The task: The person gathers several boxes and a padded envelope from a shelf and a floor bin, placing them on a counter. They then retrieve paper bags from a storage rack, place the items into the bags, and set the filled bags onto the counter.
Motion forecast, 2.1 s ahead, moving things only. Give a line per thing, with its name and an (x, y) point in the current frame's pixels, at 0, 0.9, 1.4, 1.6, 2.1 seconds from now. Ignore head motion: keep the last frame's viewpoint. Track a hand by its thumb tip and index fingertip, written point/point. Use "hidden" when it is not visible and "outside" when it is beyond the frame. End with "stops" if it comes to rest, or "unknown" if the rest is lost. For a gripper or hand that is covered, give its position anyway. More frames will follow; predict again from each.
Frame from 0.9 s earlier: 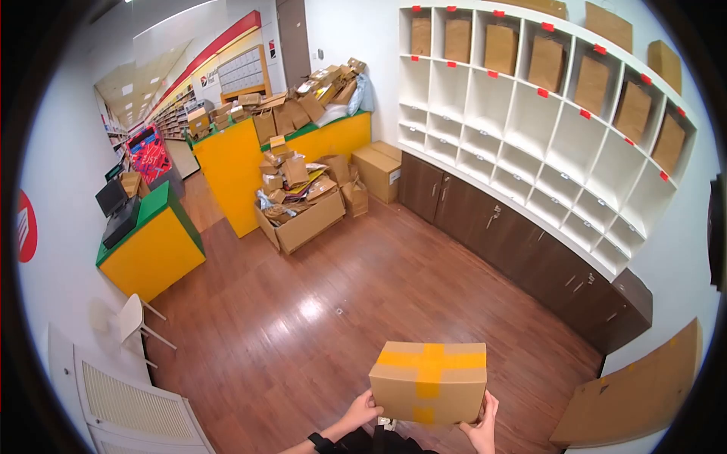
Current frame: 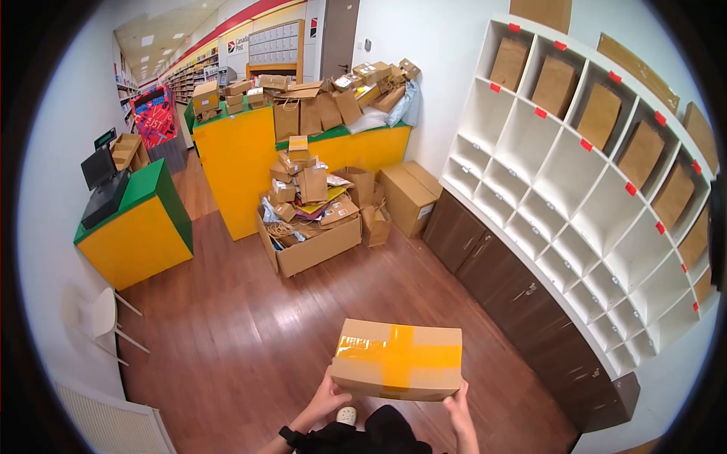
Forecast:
cardboard box with yellow tape cross: (398, 360) (405, 212) (371, 167) (368, 161) (360, 139)
left hand: (350, 398)/(344, 367) (370, 238)/(370, 224) (349, 171)/(345, 177) (349, 168)/(345, 167) (348, 152)/(341, 147)
right hand: (444, 400)/(456, 371) (440, 207)/(435, 212) (394, 170)/(397, 166) (387, 166)/(393, 163) (375, 142)/(378, 139)

